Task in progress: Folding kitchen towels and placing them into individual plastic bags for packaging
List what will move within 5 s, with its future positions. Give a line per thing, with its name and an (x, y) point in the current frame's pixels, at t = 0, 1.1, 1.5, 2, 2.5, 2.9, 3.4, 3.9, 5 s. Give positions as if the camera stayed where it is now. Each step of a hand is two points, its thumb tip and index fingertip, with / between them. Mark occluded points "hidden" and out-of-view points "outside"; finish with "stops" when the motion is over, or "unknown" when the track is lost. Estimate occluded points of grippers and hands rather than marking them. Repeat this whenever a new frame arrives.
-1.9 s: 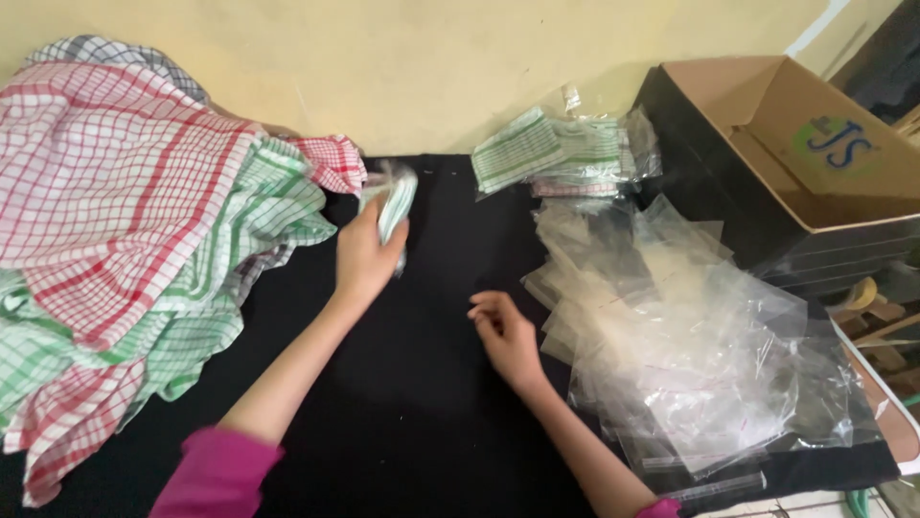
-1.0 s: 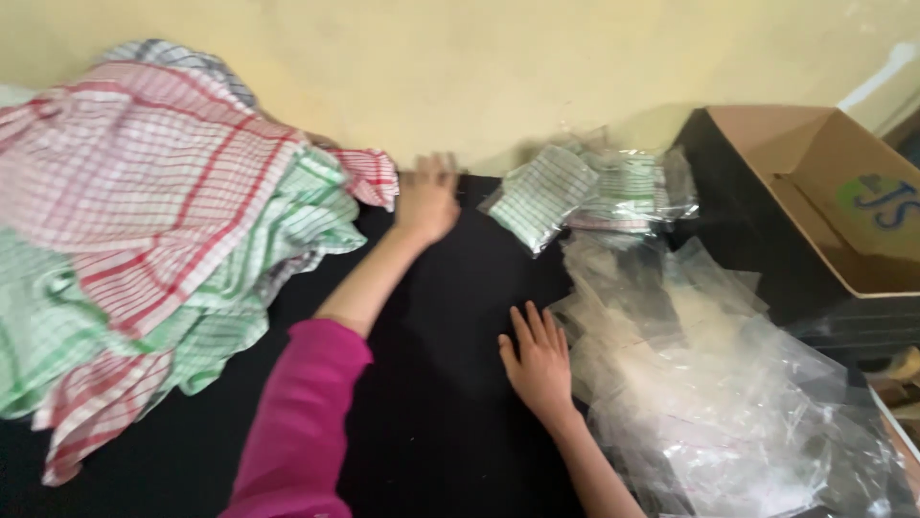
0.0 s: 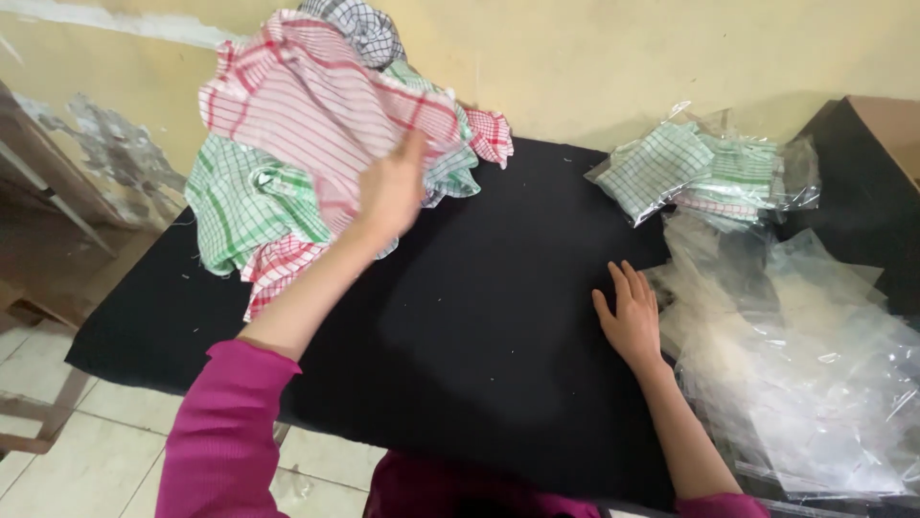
red and white checked towel: (323, 115) (524, 333) (532, 402) (524, 420) (530, 397) (534, 362) (547, 281) (547, 282) (523, 339)
left hand: (410, 174)/(419, 147) (529, 430)/(510, 422) (521, 474)/(535, 481) (496, 343)/(507, 333) (446, 312)/(455, 292) (419, 257)/(417, 243) (444, 157)/(449, 153) (450, 384)/(466, 335) (353, 353)/(353, 365)
right hand: (596, 292)/(611, 265) (681, 276)/(682, 285) (661, 279)/(647, 267) (526, 338)/(528, 304) (647, 281)/(636, 281) (752, 257)/(739, 266) (714, 209)/(710, 192) (627, 433)/(615, 400) (738, 439)/(729, 442)

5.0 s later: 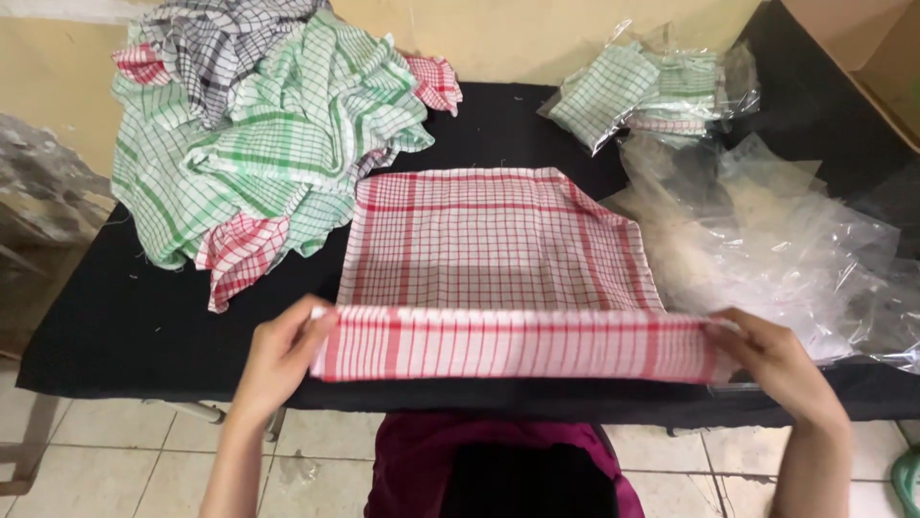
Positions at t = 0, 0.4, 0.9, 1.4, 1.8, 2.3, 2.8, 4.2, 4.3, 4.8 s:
red and white checked towel: (500, 273) (504, 264) (503, 260) (500, 258) (497, 262) (499, 265) (499, 260) (502, 295) (502, 295) (507, 281)
left hand: (332, 318)/(334, 330) (359, 253)/(344, 261) (363, 257)/(347, 261) (360, 249)/(348, 240) (372, 192)/(363, 178) (378, 185)/(387, 165) (369, 183)/(381, 157) (330, 271)/(337, 257) (352, 272)/(345, 259) (380, 232)/(378, 228)
right hand: (711, 332)/(704, 338) (669, 264)/(666, 263) (654, 264)/(659, 264) (645, 264)/(646, 236) (603, 234)/(597, 204) (619, 202)/(620, 191) (618, 206)/(616, 192) (666, 292)/(670, 264) (655, 277)/(669, 255) (651, 249)/(658, 230)

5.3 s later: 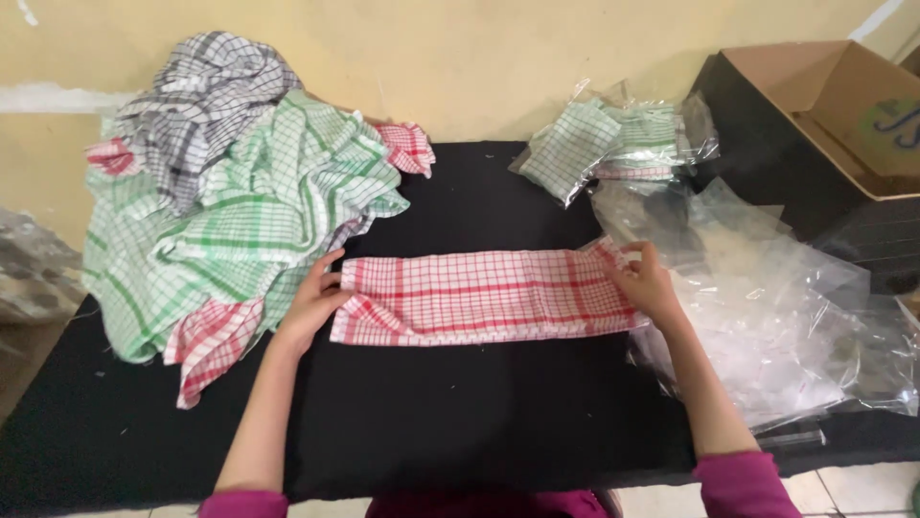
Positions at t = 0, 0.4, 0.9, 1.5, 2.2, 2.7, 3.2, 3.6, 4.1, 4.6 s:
red and white checked towel: (486, 296) (463, 295) (449, 295) (442, 295) (443, 294) (442, 294) (454, 292) (466, 291) (452, 297) (456, 295)
left hand: (354, 296)/(342, 250) (347, 301)/(349, 253) (348, 302)/(355, 253) (350, 296)/(363, 254) (349, 294)/(364, 258) (349, 294)/(364, 259) (359, 302)/(363, 254) (390, 336)/(394, 265) stops
right hand: (599, 271)/(620, 250) (572, 286)/(592, 234) (524, 332)/(540, 258) (501, 340)/(501, 289) (498, 333)/(500, 282) (515, 318)/(509, 280) (547, 304)/(560, 286) (547, 302)/(555, 245) (499, 339)/(480, 312) (532, 292)/(526, 268)

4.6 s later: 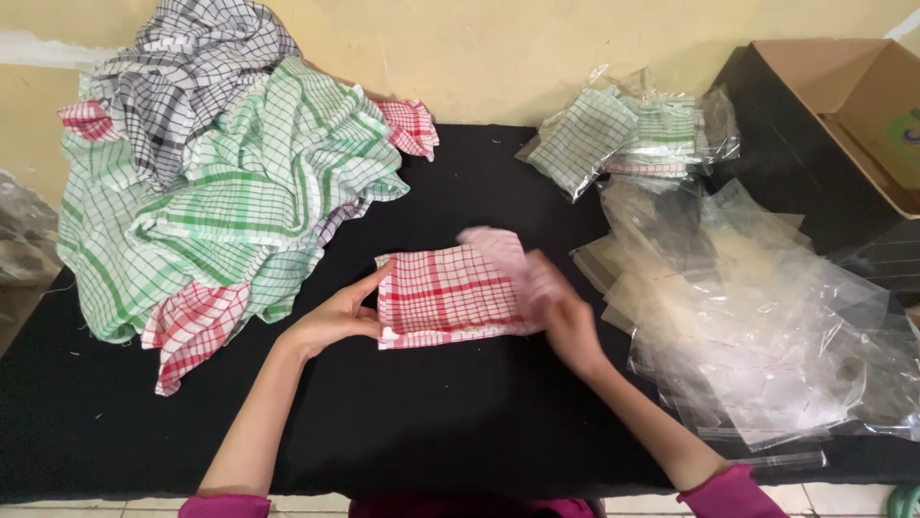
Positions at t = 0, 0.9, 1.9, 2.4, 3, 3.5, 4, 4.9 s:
clear plastic bag: hidden hidden hidden hidden hidden (635, 240) (541, 233) (438, 374)
left hand: (386, 340)/(397, 258) (383, 342)/(398, 262) (398, 351)/(406, 258) (404, 324)/(421, 275) (383, 291)/(389, 262) (385, 296)/(393, 271) (404, 281)/(420, 273) (432, 329)/(430, 329)
right hand: (538, 296)/(533, 269) (533, 283)/(513, 282) (526, 283)/(543, 264) (473, 348)/(466, 310) (598, 252)/(603, 220) (617, 256)/(641, 248) (544, 295)/(535, 282) (481, 341)/(495, 277)

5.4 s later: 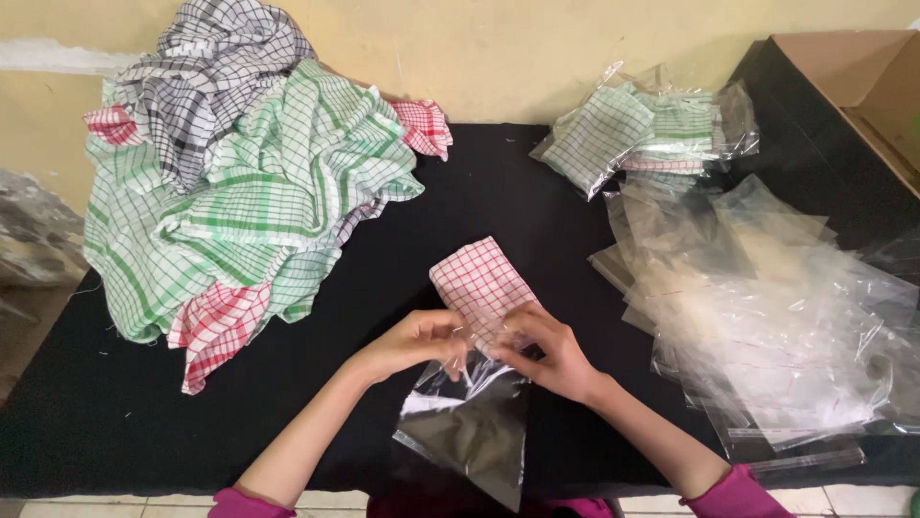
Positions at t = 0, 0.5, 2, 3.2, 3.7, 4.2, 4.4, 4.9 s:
red and white checked towel: (483, 292) (483, 292) (483, 292) (483, 292) (483, 292) (483, 292) (483, 292) (538, 289)
clear plastic bag: (467, 414) (490, 304) (485, 289) (549, 211) (464, 294) (431, 259) (426, 257) (421, 261)
left hand: (467, 349)/(474, 343) (396, 277)/(451, 280) (423, 283)/(424, 256) (408, 270)/(406, 246) (439, 312)/(448, 259) (397, 269)/(392, 236) (391, 266)/(387, 233) (388, 264)/(382, 232)
right hand: (492, 356)/(503, 337) (557, 275)/(562, 275) (561, 285)/(522, 269) (583, 282)/(616, 227) (497, 353)/(460, 345) (542, 303)/(547, 263) (528, 304)/(536, 280) (574, 294)/(577, 258)

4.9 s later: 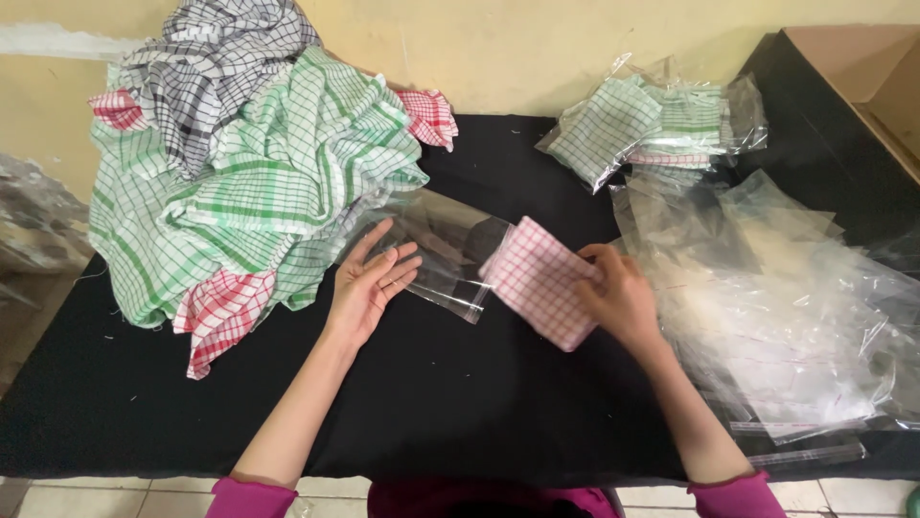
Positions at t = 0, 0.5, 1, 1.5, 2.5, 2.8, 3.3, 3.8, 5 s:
red and white checked towel: (545, 282) (545, 273) (572, 237) (507, 304) (515, 284) (524, 279) (517, 272) (497, 262) (483, 260)
clear plastic bag: (427, 252) (429, 254) (430, 253) (434, 254) (443, 252) (445, 256) (470, 255) (451, 250) (463, 259)
left hand: (394, 254)/(388, 223) (400, 257)/(395, 225) (398, 258)/(394, 227) (411, 264)/(402, 224) (461, 296)/(439, 225) (467, 307)/(445, 228) (514, 304)/(492, 248) (470, 270)/(462, 249) (480, 276)/(470, 250)
right hand: (579, 288)/(583, 252) (535, 305)/(539, 263) (592, 269)/(587, 234) (535, 320)/(516, 308) (530, 311)/(519, 283) (545, 304)/(530, 275) (533, 310)/(537, 290) (548, 281)/(547, 263) (531, 295)/(525, 281)

